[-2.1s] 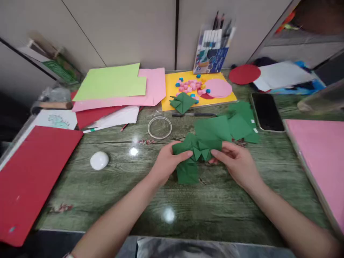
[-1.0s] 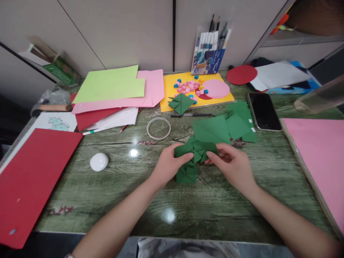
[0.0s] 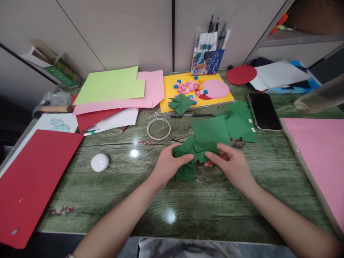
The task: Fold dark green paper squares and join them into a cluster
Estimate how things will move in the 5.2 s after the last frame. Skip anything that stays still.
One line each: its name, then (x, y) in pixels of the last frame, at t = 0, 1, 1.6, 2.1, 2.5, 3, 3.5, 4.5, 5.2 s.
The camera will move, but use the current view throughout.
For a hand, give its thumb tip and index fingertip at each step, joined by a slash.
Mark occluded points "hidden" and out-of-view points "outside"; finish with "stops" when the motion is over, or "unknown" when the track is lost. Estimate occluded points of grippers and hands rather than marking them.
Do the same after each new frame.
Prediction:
left hand: (195, 155)/(190, 151) (191, 151)/(187, 148) (192, 152)/(189, 148) (193, 153)/(192, 150) (194, 155)/(192, 154) (191, 152)/(190, 151) (191, 152)/(191, 151) (191, 150)/(185, 150) (187, 155)/(188, 149)
right hand: (206, 154)/(217, 160) (210, 151)/(227, 159) (210, 152)/(223, 159) (206, 154)/(223, 160) (202, 157)/(205, 156) (205, 154)/(221, 162) (204, 155)/(221, 163) (213, 146)/(212, 156) (202, 157)/(203, 158)

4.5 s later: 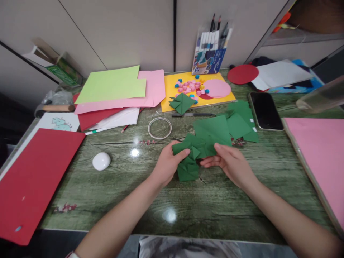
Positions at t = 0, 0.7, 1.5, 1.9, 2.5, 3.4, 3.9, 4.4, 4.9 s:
dark green origami cluster: (188, 157) (189, 160) (192, 160) (193, 161) (192, 161) stops
folded dark green paper unit: (207, 148) (208, 148) (210, 149) (212, 151) (211, 154) stops
left hand: (192, 149)/(186, 149) (188, 154)/(189, 148) (195, 155)/(194, 152) (196, 157)/(195, 153) (198, 160)/(195, 154) (196, 161)/(195, 157) (201, 166)/(198, 158) (195, 158)/(193, 150) (195, 156)/(194, 152)
right hand: (213, 146)/(213, 155) (203, 156)/(204, 157) (207, 154)/(208, 155) (207, 154)/(208, 156) (203, 157)/(207, 162) (199, 160)/(204, 160) (198, 160)/(204, 157) (203, 157)/(206, 157) (202, 158)/(204, 160)

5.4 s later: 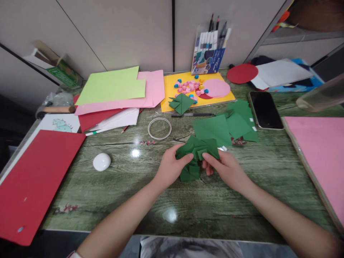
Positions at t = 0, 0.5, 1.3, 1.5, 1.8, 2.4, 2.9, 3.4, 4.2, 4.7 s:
right hand: (204, 154)/(206, 164) (206, 153)/(212, 169) (208, 154)/(210, 167) stops

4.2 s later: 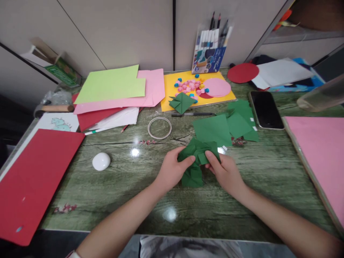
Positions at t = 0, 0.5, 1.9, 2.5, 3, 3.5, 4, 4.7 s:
dark green origami cluster: (191, 162) (191, 162) (190, 147) stops
folded dark green paper unit: (206, 152) (206, 152) (226, 132) stops
thin white tape roll: (160, 128) (160, 128) (158, 128) (189, 141) (189, 144) (188, 142) (190, 145) (188, 148)
left hand: (195, 157)/(196, 154) (195, 157)/(196, 153) (174, 143)/(173, 129) (191, 154)/(190, 154) (198, 161)/(198, 157) (196, 161)/(197, 157) (198, 164)/(199, 159) (199, 166)/(200, 161)
right hand: (206, 154)/(207, 168) (206, 154)/(207, 167) (223, 141)/(223, 135) (210, 165)/(205, 146) (210, 165)/(204, 152) (211, 163)/(209, 157) (216, 161)/(213, 154) (211, 160)/(210, 159)

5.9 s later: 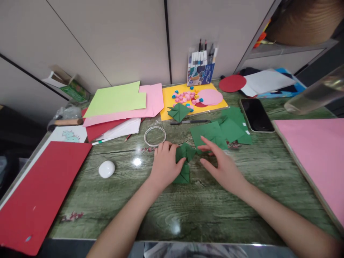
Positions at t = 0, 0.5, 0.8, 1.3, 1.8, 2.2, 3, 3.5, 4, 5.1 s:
dark green origami cluster: (184, 161) (186, 165) (190, 164) (192, 164) (194, 165) (195, 165) (188, 162) (188, 159) stops
small white piece of tape: (202, 137) (200, 137) (203, 136) (202, 137) (201, 137) (207, 135) (196, 159) stops
left hand: (184, 158)/(179, 147) (182, 157)/(184, 149) (188, 157)/(184, 152) (184, 150)/(186, 149) (193, 163)/(189, 152) (198, 165)/(191, 157) (193, 160)/(188, 154) stops
right hand: (204, 159)/(202, 138) (198, 161)/(201, 138) (197, 162)/(205, 136) (199, 162)/(202, 136) (198, 163)/(202, 137) (199, 162)/(207, 135) (208, 164)/(200, 159) (208, 165)/(200, 159) (208, 165)/(199, 161) (212, 164)/(197, 159)

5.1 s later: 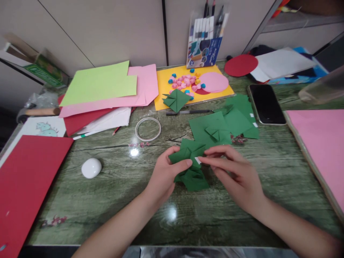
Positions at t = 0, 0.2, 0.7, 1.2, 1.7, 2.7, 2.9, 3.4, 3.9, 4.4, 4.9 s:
dark green origami cluster: (190, 163) (190, 164) (190, 164) (188, 164) (189, 167) (190, 166) (192, 166) (197, 168) (195, 167) stops
small white piece of tape: (198, 160) (198, 160) (198, 160) (195, 162) (193, 165) (197, 165) (199, 165) (200, 164) (201, 163) (201, 162) hidden
left hand: (194, 161)/(187, 154) (194, 161)/(188, 154) (194, 161)/(188, 154) (196, 162)/(187, 154) (195, 163)/(187, 157) (196, 164)/(188, 158) (198, 164)/(189, 160) (202, 170)/(193, 164) (199, 167)/(192, 162) (197, 165)/(190, 161) (196, 167)/(189, 162)
right hand: (216, 164)/(199, 160) (216, 167)/(199, 160) (216, 168)/(199, 159) (212, 171)/(198, 164) (208, 171)/(197, 166) (198, 166)/(205, 172) (200, 165)/(210, 171) (202, 163)/(210, 169) (201, 162)/(210, 169) (201, 163)/(209, 170) (200, 164)/(201, 166)

